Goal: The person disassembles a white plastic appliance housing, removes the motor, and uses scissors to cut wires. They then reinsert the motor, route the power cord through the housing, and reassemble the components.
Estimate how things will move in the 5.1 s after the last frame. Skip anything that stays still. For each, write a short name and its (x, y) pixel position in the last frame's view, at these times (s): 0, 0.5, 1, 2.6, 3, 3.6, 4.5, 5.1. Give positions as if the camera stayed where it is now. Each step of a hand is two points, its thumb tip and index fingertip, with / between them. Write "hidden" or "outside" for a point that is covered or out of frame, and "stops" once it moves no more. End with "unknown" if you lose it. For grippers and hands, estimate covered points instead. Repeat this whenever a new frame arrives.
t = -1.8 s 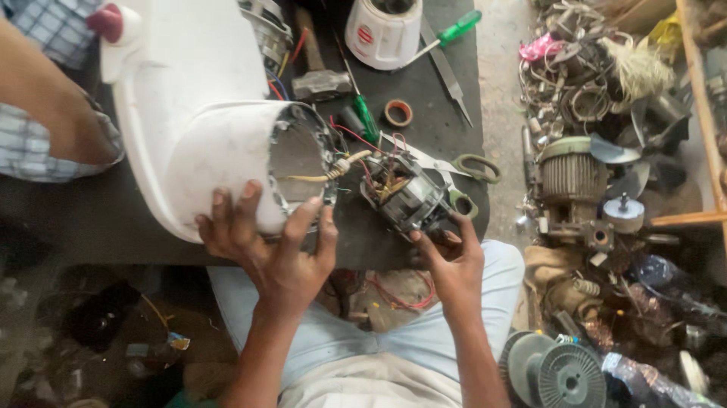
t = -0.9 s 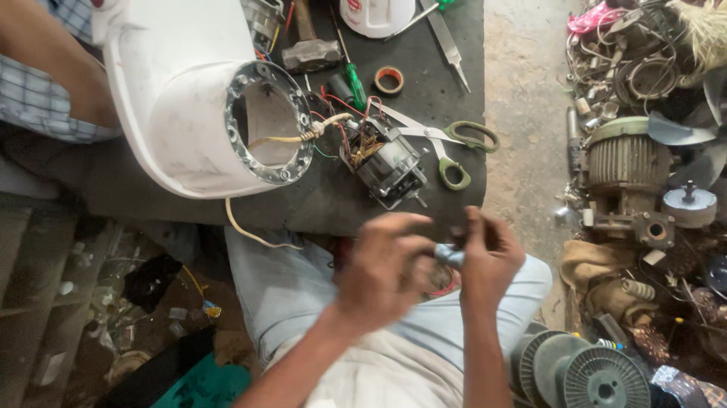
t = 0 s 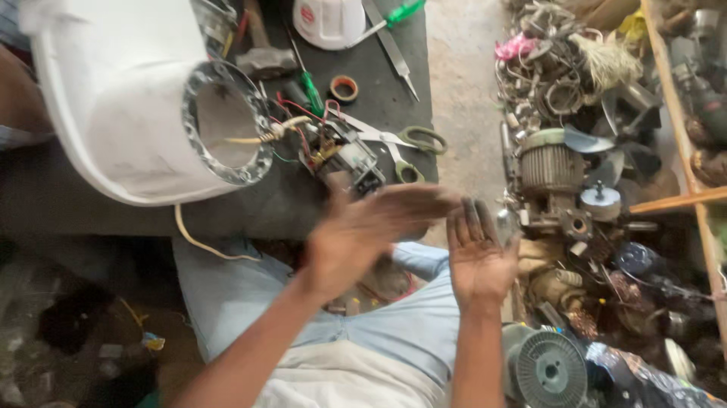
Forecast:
white plastic appliance housing: (142, 104) (142, 104) (136, 87) (155, 111) stops
electric motor with black bracket: (344, 161) (344, 161) (344, 161) (343, 168) (344, 170) (345, 170) (344, 163) (323, 167)
cream power cord: (267, 135) (267, 135) (267, 135) (267, 135) (267, 135) (267, 135) (4, 181) (19, 164)
left hand: (334, 182)/(434, 198) (22, 271)/(81, 207) (207, 154)/(42, 105) (441, 322)/(399, 312) unknown
right hand: (523, 233)/(480, 206) (501, 207)/(443, 171) (348, 221)/(392, 135) (333, 205)/(380, 150) (332, 205)/(380, 151) (334, 204)/(380, 152) (331, 202)/(381, 145) (273, 125)/(239, 70)

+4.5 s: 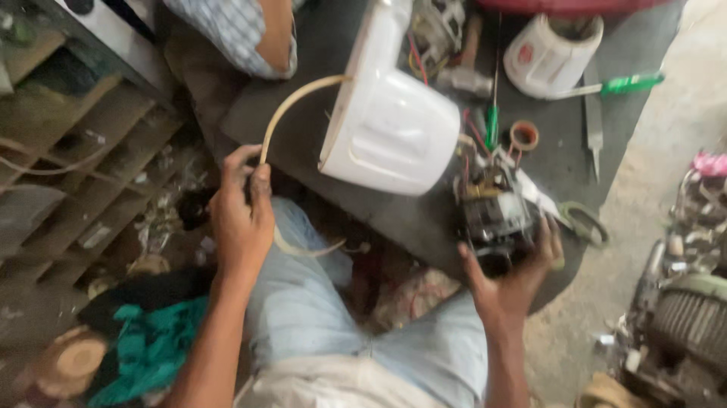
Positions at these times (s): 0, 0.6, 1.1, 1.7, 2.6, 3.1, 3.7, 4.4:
cream power cord: (273, 122) (281, 109) (327, 99) (345, 105) (351, 119) (484, 120) (337, 171) (345, 146)
left hand: (265, 160)/(260, 146) (241, 120)/(248, 104) (279, 98)/(301, 84) (317, 103)/(331, 93) (328, 118)/(342, 104) (386, 118)/(402, 81) (289, 171)/(276, 144) (303, 160)/(300, 156)
right hand: (462, 243)/(547, 218) (457, 155)/(458, 97) (454, 137)/(460, 89) (445, 142)/(454, 83) (498, 128)/(503, 101) (461, 122)/(441, 80) (503, 120)/(501, 111) (550, 105)/(554, 121)

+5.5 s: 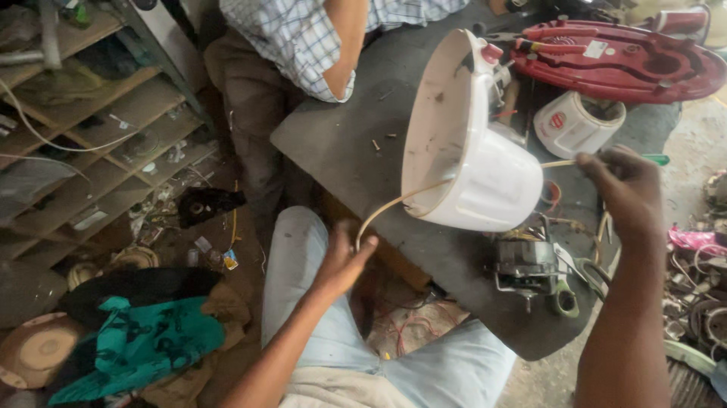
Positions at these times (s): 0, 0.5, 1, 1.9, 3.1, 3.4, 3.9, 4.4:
cream power cord: (392, 203) (606, 192) (647, 241) (612, 212) outside outside outside outside
left hand: (385, 217)/(367, 201) (387, 188)/(386, 176) (405, 179)/(411, 165) (433, 155)/(433, 149) outside outside outside outside
right hand: (573, 152)/(578, 163) (689, 192)/(683, 211) outside (632, 228)/(639, 220) outside outside outside outside

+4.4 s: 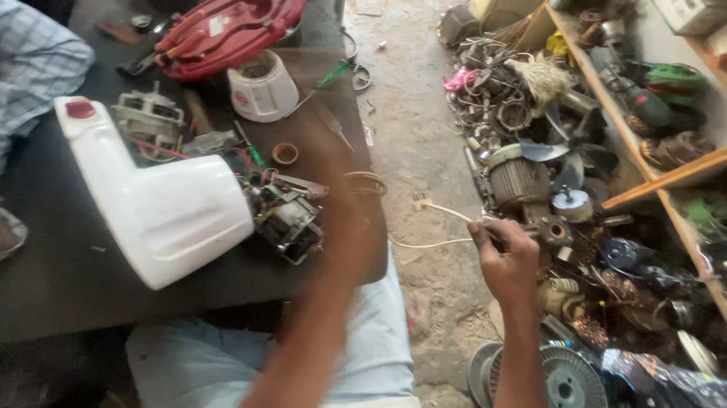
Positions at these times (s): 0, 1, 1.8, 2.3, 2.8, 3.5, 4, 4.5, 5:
white plastic appliance housing: (159, 206) (54, 205) (48, 198) (59, 196) stops
electric motor with black bracket: (289, 224) (289, 224) (289, 224) (289, 224) (288, 221) (260, 218) (209, 230) (219, 229) (203, 229)
cream power cord: (457, 215) (412, 289) (303, 175) stops
left hand: (364, 138)/(358, 96) (70, 229)/outside outside (54, 250)/(5, 235) (279, 240)/(255, 206) (228, 245)/(218, 215) (198, 263)/(168, 231) (208, 252)/(179, 221) (196, 251)/(168, 224)
right hand: (474, 225)/(483, 224) (441, 209)/(459, 196) (379, 214)/(383, 199) (332, 208)/(333, 196) (311, 259)/(325, 227) (273, 257)/(293, 236) (225, 274)/(243, 260) (235, 271)/(249, 236) (224, 263)/(222, 223)

